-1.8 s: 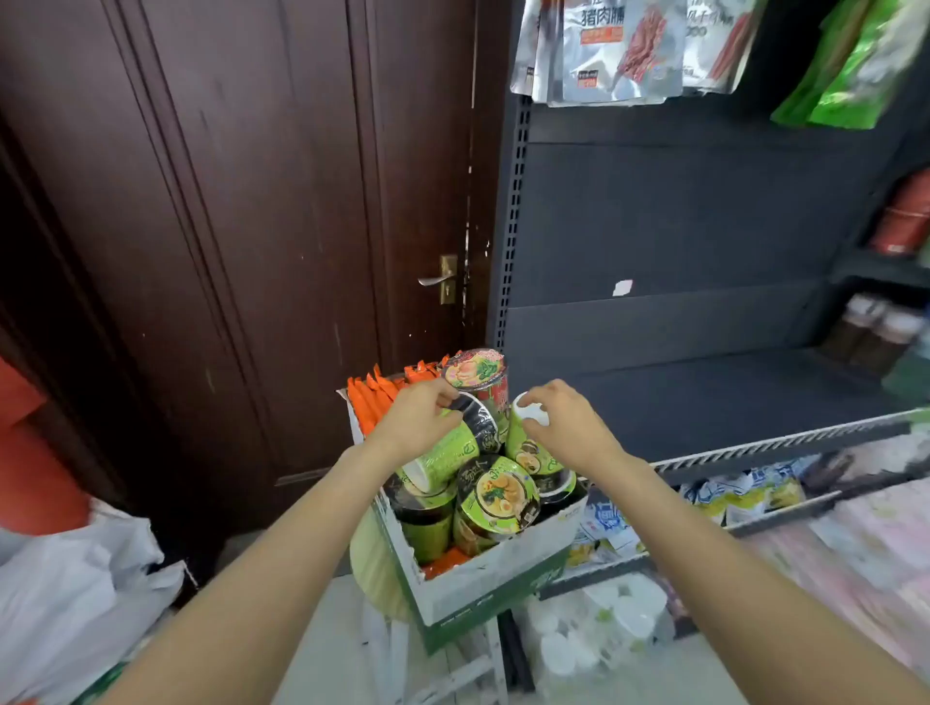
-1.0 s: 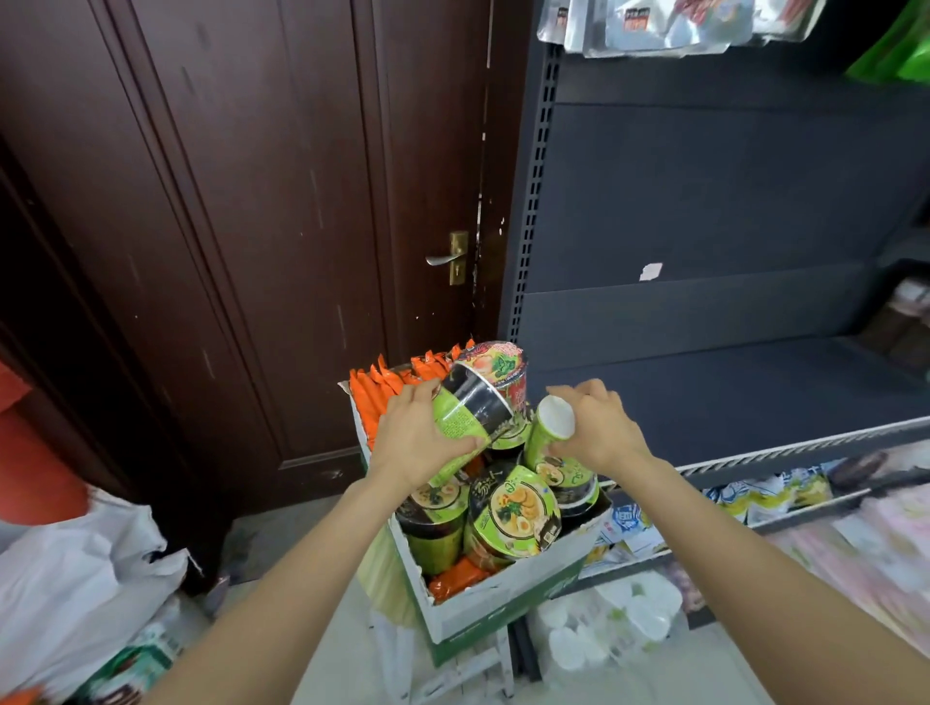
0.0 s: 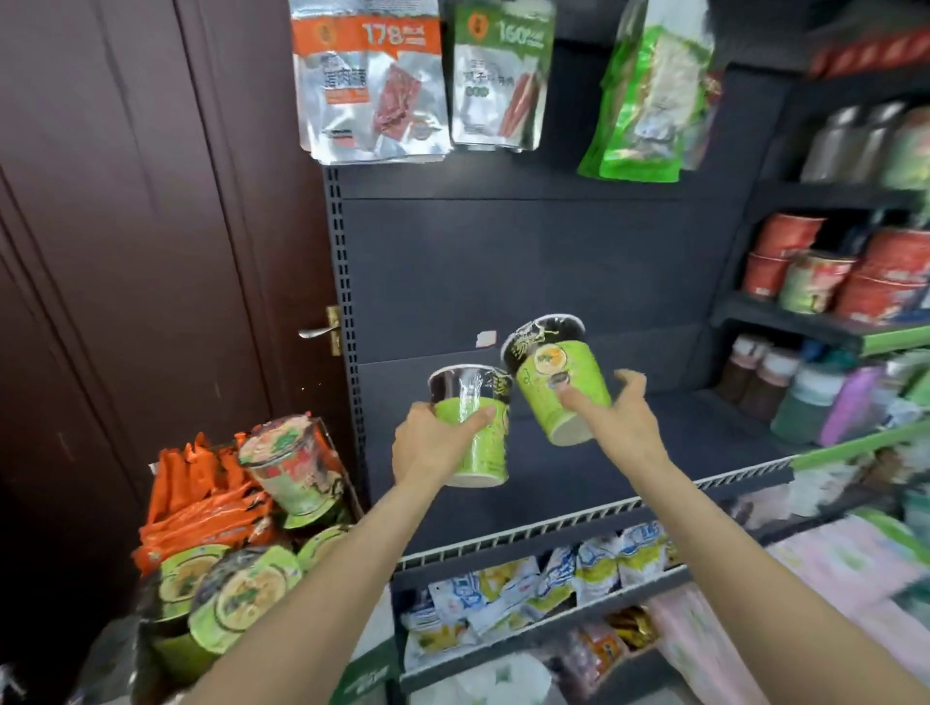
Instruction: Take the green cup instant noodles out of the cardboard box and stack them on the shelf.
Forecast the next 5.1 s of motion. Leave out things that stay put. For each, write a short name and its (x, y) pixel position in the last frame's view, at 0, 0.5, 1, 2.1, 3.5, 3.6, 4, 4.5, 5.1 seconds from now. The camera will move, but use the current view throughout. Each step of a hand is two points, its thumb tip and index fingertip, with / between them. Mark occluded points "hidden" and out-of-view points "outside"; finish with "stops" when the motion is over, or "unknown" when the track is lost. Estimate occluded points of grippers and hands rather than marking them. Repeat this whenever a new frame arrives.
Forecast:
green cup noodles: (472, 423) (569, 373) (610, 346) (660, 360) (693, 344) (696, 345) stops
green cup noodles: (557, 378) (646, 359) (665, 332) (691, 370) (683, 387) stops
left hand: (492, 403)/(439, 410) (603, 359)/(539, 328) (633, 334)/(609, 305) (687, 356)/(664, 332) (701, 331)/(700, 319) (703, 333)/(703, 321) (710, 331)/(701, 316) (647, 316)/(637, 314) (433, 396)/(426, 396)
right hand: (554, 381)/(605, 374) (628, 370)/(701, 305) (657, 333)/(685, 312) (693, 370)/(708, 355) (716, 330)/(714, 317) (711, 331)/(712, 318) (718, 333)/(715, 321) (672, 324)/(663, 320) (483, 385)/(471, 386)

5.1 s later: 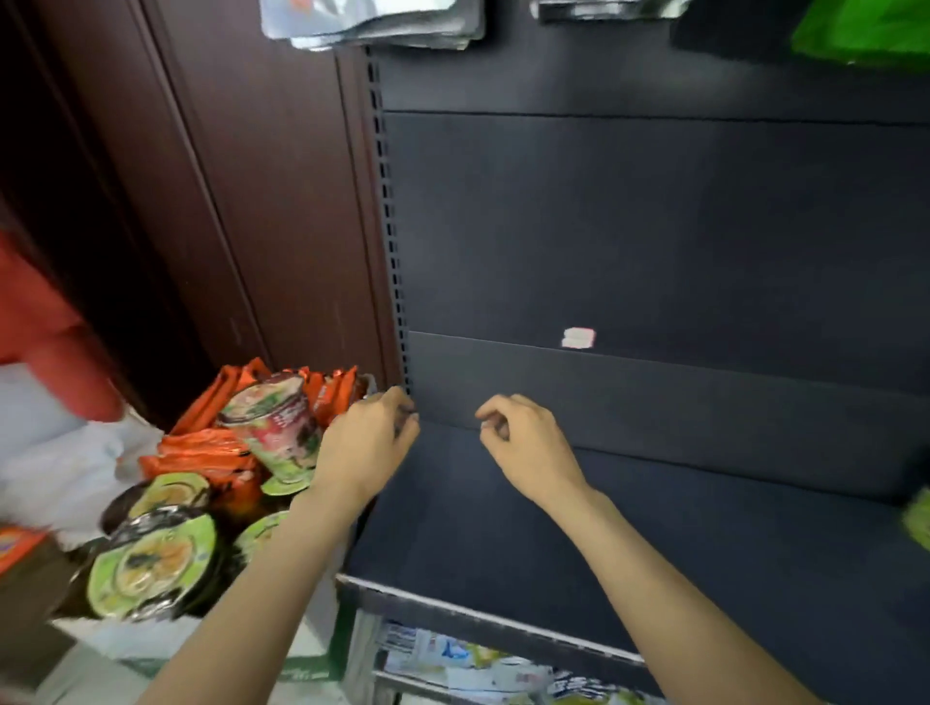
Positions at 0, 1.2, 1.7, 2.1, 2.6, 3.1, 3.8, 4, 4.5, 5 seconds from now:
red and green cup noodles: (275, 427) (175, 423) (117, 402) (116, 401) (93, 377) (415, 487) outside outside outside outside
green cup noodles: (291, 486) (291, 486) (285, 469) (297, 467) (292, 422) (595, 527) outside outside outside outside
left hand: (412, 410)/(410, 405) (221, 433)/(226, 387) (179, 436)/(179, 384) (180, 439)/(180, 385) (186, 420)/(177, 364) (484, 506)/(477, 426) outside/(922, 464) outside outside outside
right hand: (488, 418)/(476, 412) (234, 436)/(267, 391) (247, 473)/(298, 428) (247, 487)/(308, 443) (254, 419)/(311, 382) (548, 506)/(591, 464) outside outside outside outside

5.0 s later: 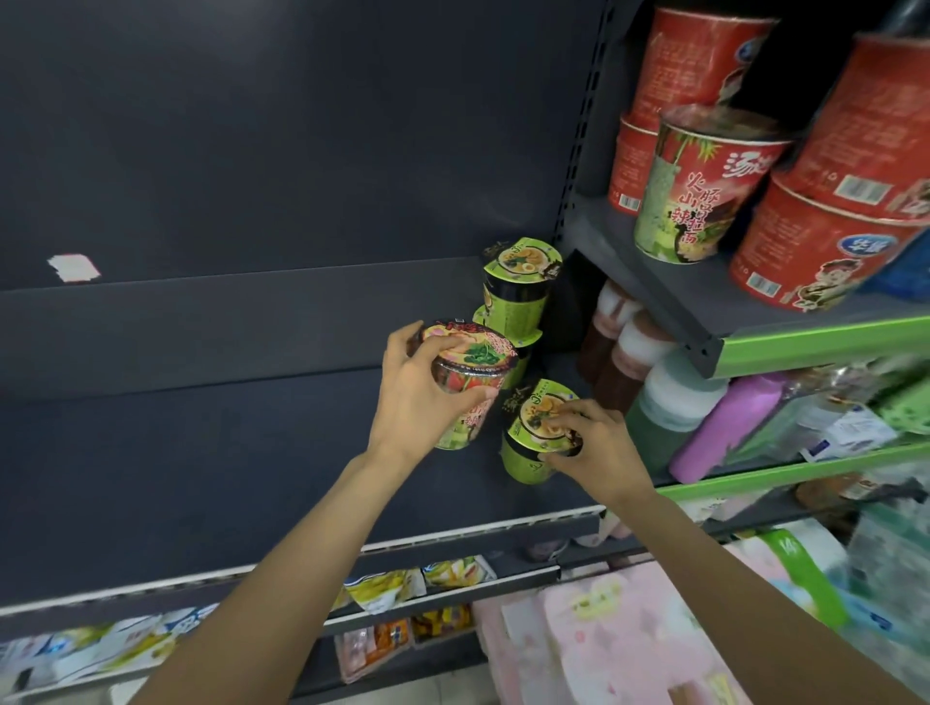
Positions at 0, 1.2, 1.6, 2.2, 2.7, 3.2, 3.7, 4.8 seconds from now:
red and green cup noodles: (465, 381) (545, 381) (569, 383) stops
left hand: (490, 391)/(468, 341) (512, 375)/(515, 328) (159, 390)/(169, 374) outside outside outside outside outside
right hand: (543, 455)/(543, 421) (556, 398)/(546, 352) (257, 400)/(244, 374) outside outside outside outside outside

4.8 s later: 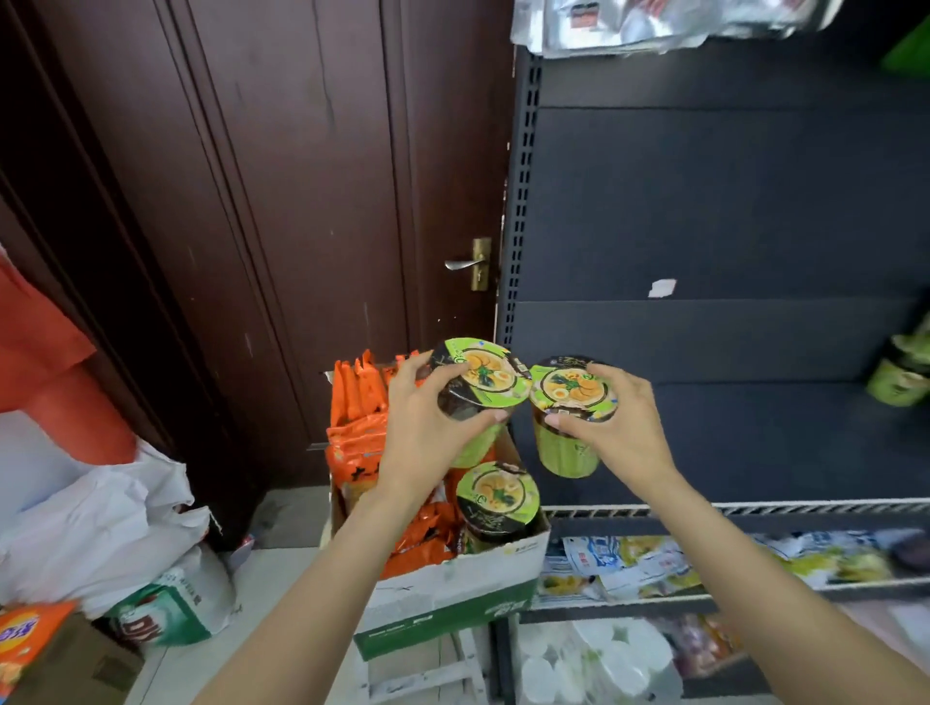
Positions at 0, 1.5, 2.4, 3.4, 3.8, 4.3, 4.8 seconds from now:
green cup noodles: (570, 411) (868, 363) (868, 368) stops
green cup noodles: (478, 395) (829, 332) (841, 343) (882, 324) stops
left hand: (503, 414)/(473, 363) (882, 329)/(855, 298) (900, 338)/(870, 308) (904, 318)/(894, 290) (922, 307)/(909, 286) (919, 295)/(902, 291) (675, 419)/(661, 408)
right hand: (547, 421)/(581, 363) (864, 353)/(885, 337) (890, 362)/(872, 338) (927, 308)/(921, 290) outside/(922, 292) outside/(923, 303) (728, 398)/(706, 397)

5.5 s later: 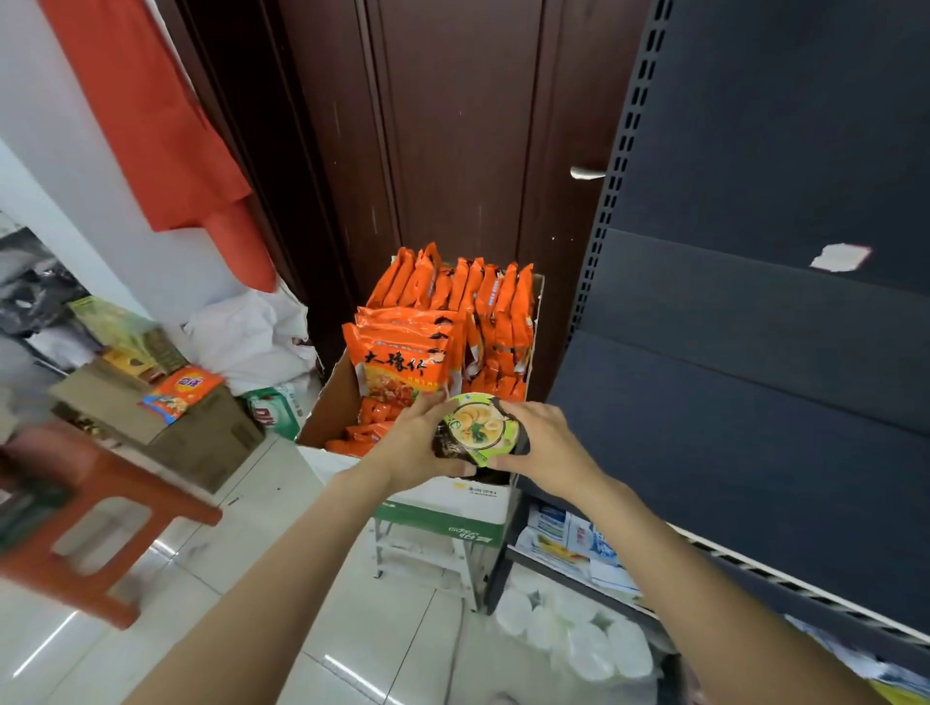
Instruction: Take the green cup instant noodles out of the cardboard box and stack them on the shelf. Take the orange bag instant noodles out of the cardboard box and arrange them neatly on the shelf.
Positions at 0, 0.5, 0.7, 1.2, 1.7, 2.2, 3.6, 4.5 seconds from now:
green cup noodles: (478, 433) (451, 412) (425, 399) (418, 360) (777, 409) outside outside outside
left hand: (472, 468)/(454, 396) (458, 428)/(438, 370) (431, 414)/(414, 357) (412, 378)/(423, 318) (784, 431)/(790, 375) outside outside/(897, 433) (401, 344)/(402, 327)
right hand: (486, 456)/(499, 396) (467, 413)/(476, 372) (437, 397)/(454, 356) (429, 377)/(460, 324) (815, 438)/(850, 394) outside outside (476, 338)/(469, 314)

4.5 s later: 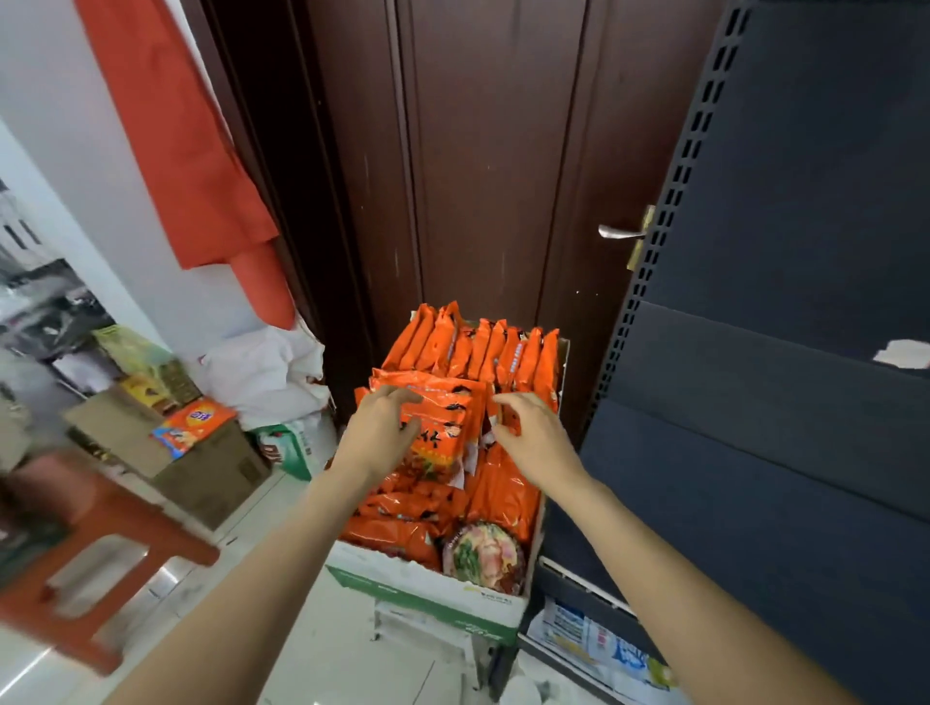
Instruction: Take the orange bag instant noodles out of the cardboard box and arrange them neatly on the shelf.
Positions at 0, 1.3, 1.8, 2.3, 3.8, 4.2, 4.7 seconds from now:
bunch of orange noodle bags: (429, 432) (429, 441) (500, 417) outside outside outside outside
left hand: (415, 420)/(417, 399) (396, 410)/(402, 408) (474, 355)/(477, 353) outside outside outside (729, 501)/(722, 469)
right hand: (496, 419)/(490, 391) (454, 410)/(458, 408) (558, 371)/(537, 372) outside outside outside (798, 525)/(772, 508)

